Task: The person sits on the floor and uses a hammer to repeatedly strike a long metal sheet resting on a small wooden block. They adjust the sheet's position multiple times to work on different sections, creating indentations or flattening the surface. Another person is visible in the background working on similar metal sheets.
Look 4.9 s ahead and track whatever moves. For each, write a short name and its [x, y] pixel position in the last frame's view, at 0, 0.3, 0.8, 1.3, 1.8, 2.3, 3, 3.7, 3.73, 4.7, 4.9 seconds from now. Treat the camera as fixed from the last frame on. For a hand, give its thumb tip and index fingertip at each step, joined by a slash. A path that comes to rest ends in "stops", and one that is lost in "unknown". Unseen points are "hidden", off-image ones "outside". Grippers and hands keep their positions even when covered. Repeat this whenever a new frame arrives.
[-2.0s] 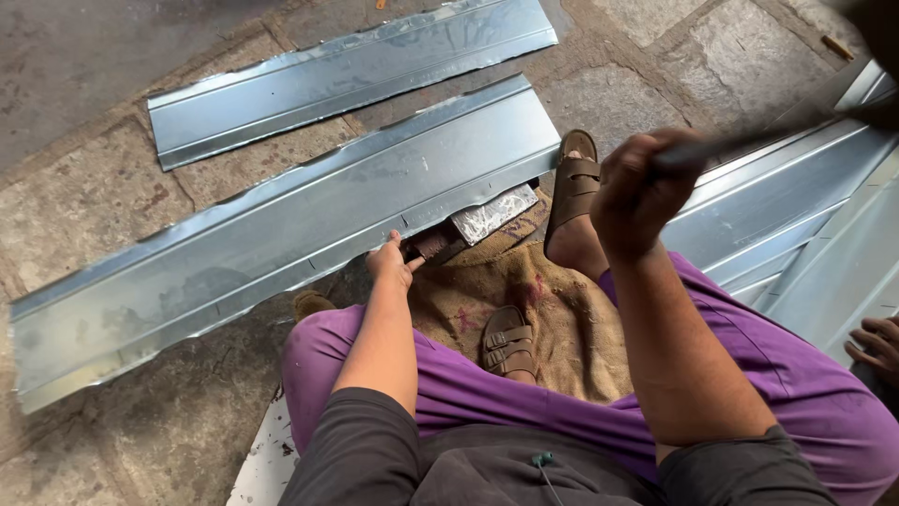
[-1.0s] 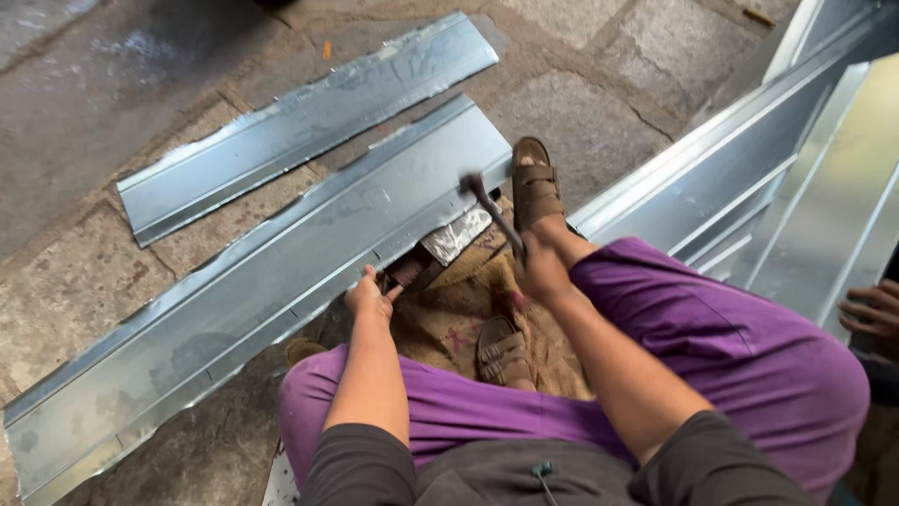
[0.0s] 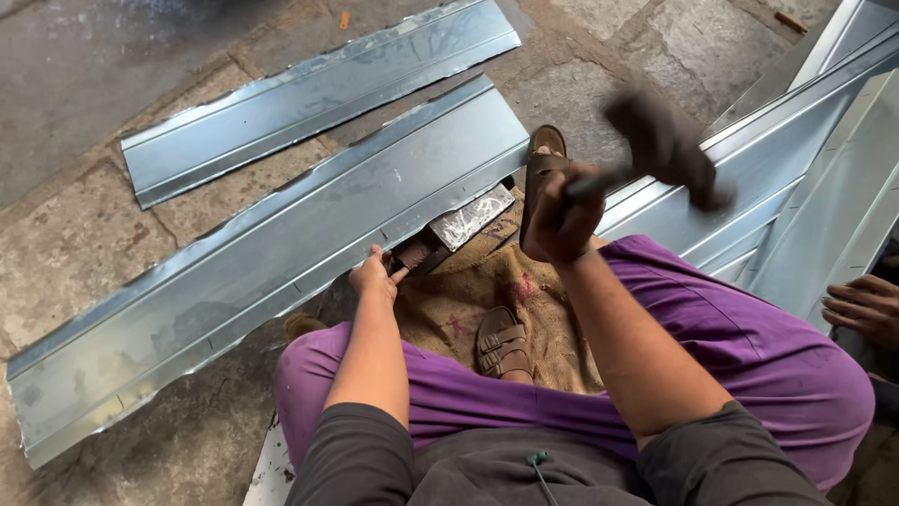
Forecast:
ball-peen hammer: [635, 169] [509, 190] [495, 216] [518, 197] [494, 220] [518, 257] [499, 327] [500, 336] stops
long metal sheet with crimped edges: [281, 260] [271, 276] [266, 274] [266, 276] [265, 276] [275, 246] [316, 228] [323, 241] [323, 240] [300, 90] [300, 90]
left hand: [377, 246]/[377, 249] [375, 248]/[376, 252] [377, 249]/[375, 253] [376, 250]/[374, 255] [378, 251]/[379, 259] [375, 249]/[370, 252] [365, 249]/[364, 248] [325, 261]/[335, 254] [327, 261]/[336, 254] [409, 166]/[390, 142] [432, 235]/[423, 222]
right hand: [549, 191]/[552, 194] [523, 241]/[530, 226] [513, 261]/[518, 246] [521, 246]/[529, 244] [514, 264]/[521, 247] [505, 301]/[504, 300] [512, 355]/[511, 355] [567, 133]/[594, 125] [561, 136]/[593, 125] unknown

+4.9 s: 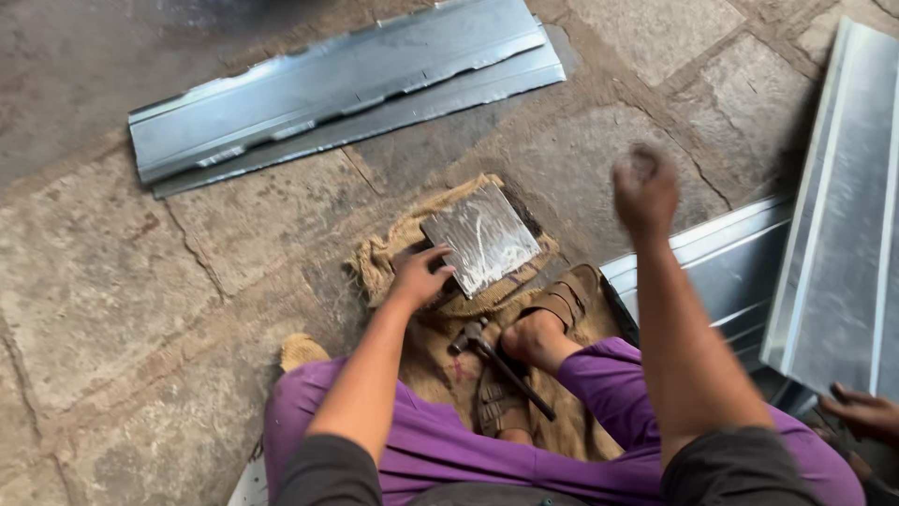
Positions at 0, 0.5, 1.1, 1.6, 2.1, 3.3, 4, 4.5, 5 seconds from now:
long metal sheet with straight edges: [847, 211] [847, 211] [847, 211] [847, 211] [817, 224] [585, 180] [553, 184] [579, 159] [548, 152]
left hand: [450, 268]/[443, 252] [405, 266]/[404, 263] [605, 320]/[599, 316] [635, 343]/[636, 300] [690, 310]/[701, 289] [404, 242]/[390, 266] [390, 257]/[368, 263] [427, 294]/[392, 296] [481, 321]/[443, 329]
right hand: [618, 168]/[638, 152] [623, 266]/[628, 254] [728, 347]/[694, 331] [769, 320]/[735, 318] [733, 312]/[720, 317] [589, 329]/[581, 321] [553, 347]/[552, 334] [538, 313]/[539, 306] [528, 306]/[562, 287]

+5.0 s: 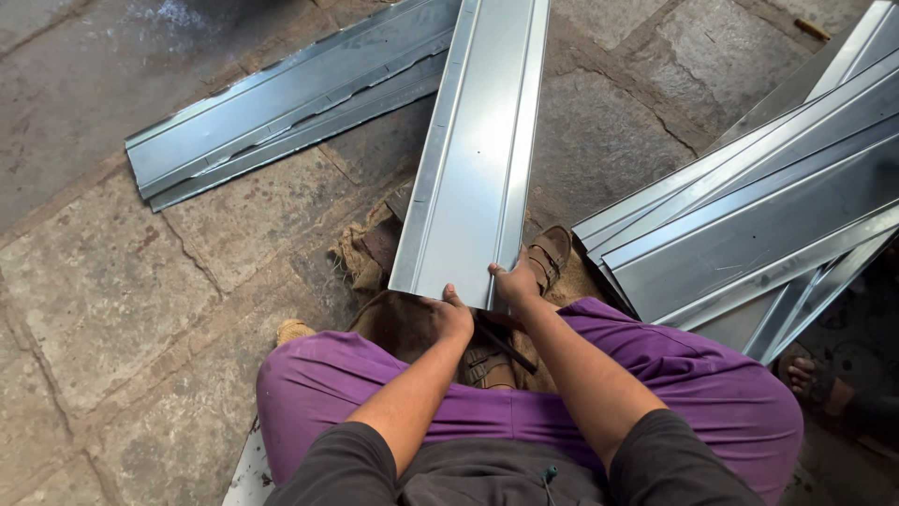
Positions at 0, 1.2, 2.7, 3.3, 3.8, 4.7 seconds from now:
ball-peen hammer: [499, 343] [499, 343] [499, 343] [493, 331] [519, 338] [695, 128]
long metal sheet with straight edges: [485, 119] [522, 145] [563, 152] [560, 134] [554, 131] [545, 141]
left hand: [452, 288]/[419, 302] [353, 276]/[350, 286] [386, 232]/[355, 247] [386, 231]/[363, 249] [383, 234]/[367, 252] [381, 235]/[370, 254]
right hand: [492, 267]/[524, 247] [417, 334]/[419, 343] [507, 327]/[508, 311] [486, 337]/[492, 309] [518, 341]/[518, 336] [565, 221]/[574, 208]

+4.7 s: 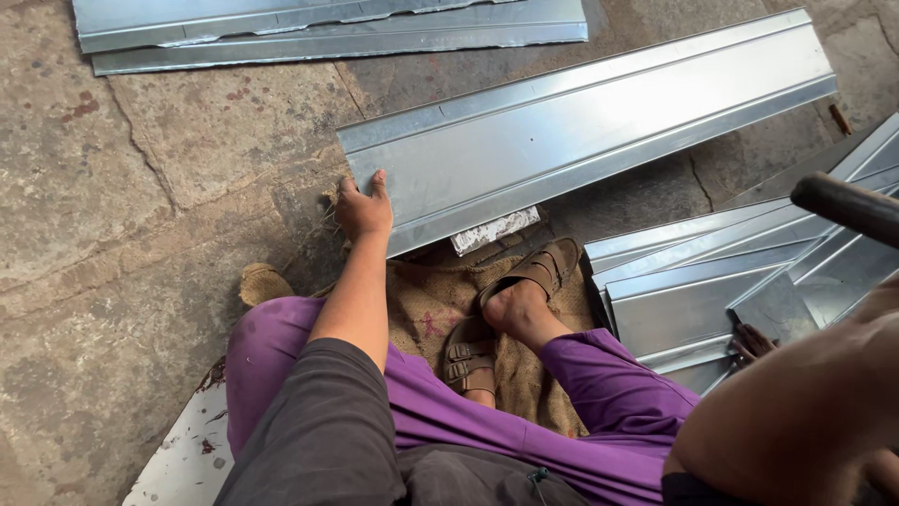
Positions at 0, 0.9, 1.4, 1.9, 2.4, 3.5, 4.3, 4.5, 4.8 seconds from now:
ball-peen hammer: [864, 211] [554, 261] [850, 359] [890, 268] [588, 208] [559, 226] [652, 243] [533, 235] [540, 247]
long metal sheet with straight edges: [590, 126] [597, 119] [601, 111] [604, 117] [613, 110] [607, 114] [601, 108] [604, 116] [611, 117]
left hand: [382, 171]/[361, 188] [382, 166]/[359, 182] [377, 162]/[354, 174] [383, 160]/[351, 171] [386, 158]/[351, 169] [384, 155]/[345, 162] stops
right hand: [635, 243]/[649, 233] [520, 279]/[522, 277] [701, 280]/[696, 256] [724, 256]/[719, 253] [553, 256]/[555, 251] [533, 254]/[539, 243] [570, 253]/[571, 248] [523, 272]/[528, 261] [513, 276]/[521, 260]

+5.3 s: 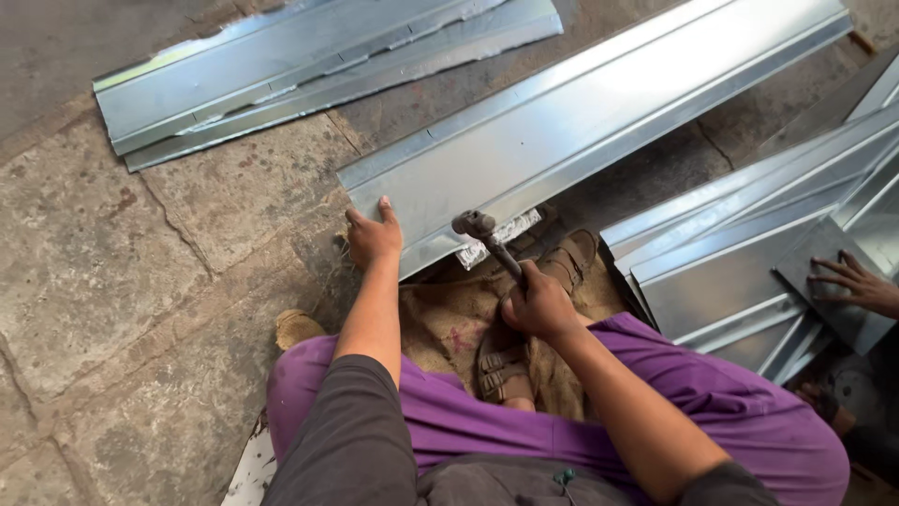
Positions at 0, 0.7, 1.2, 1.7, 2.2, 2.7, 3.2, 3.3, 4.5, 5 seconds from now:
ball-peen hammer: [497, 249] [534, 235] [550, 238] [590, 247] [565, 238] [538, 231] [543, 233] [543, 225] [638, 310] [753, 293]
long metal sheet with straight edges: [593, 117] [595, 110] [558, 145] [554, 168] [609, 163] [616, 173] [625, 157] [625, 151] [631, 169] [624, 162]
left hand: [386, 199]/[356, 213] [390, 200]/[358, 213] [408, 233]/[372, 244] [401, 287]/[385, 296] [385, 263]/[382, 268] [377, 216]/[350, 221] [410, 204]/[392, 215] [413, 206]/[392, 214] [412, 210]/[389, 203] [408, 207]/[386, 200]
right hand: [517, 286]/[518, 270] [533, 283]/[538, 276] [549, 280]/[557, 269] [579, 274]/[578, 273] [567, 272]/[567, 266] [543, 272]/[554, 257] [552, 268]/[559, 252] [551, 266]/[559, 253] [543, 256]/[537, 240] [631, 244]/[621, 217]

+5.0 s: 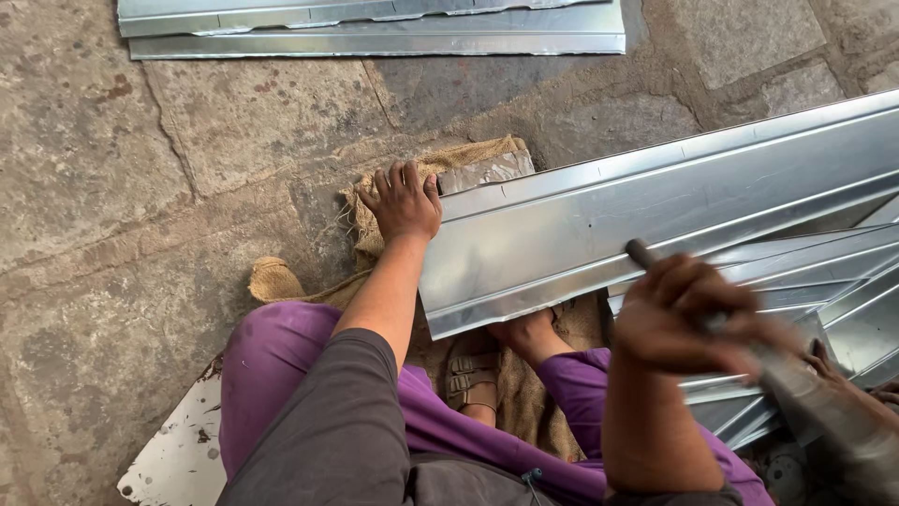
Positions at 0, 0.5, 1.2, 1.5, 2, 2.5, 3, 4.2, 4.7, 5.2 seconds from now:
ball-peen hammer: [780, 379] [793, 272] [796, 418] [538, 182] [535, 218] [664, 291] [834, 378] [527, 203] [526, 208] [595, 272]
long metal sheet with straight edges: [667, 204] [656, 223] [662, 219] [660, 218] [655, 225] [655, 225] [659, 219] [663, 217] [672, 223] [626, 231]
left hand: [431, 180]/[409, 165] [429, 188]/[412, 170] [430, 186]/[410, 172] [428, 188]/[409, 175] [425, 188]/[406, 177] [427, 189]/[407, 176] [428, 182]/[408, 170] [428, 179]/[406, 167] [429, 179]/[408, 166] [455, 179]/[416, 191]
right hand: [665, 292]/[663, 261] [715, 286]/[697, 261] [661, 324]/[643, 298] [544, 240]/[548, 240] [539, 252]/[546, 254] [607, 268]/[616, 260] [701, 299]/[693, 293] [537, 264]/[549, 257] [530, 268]/[544, 264] [569, 305]/[569, 316]

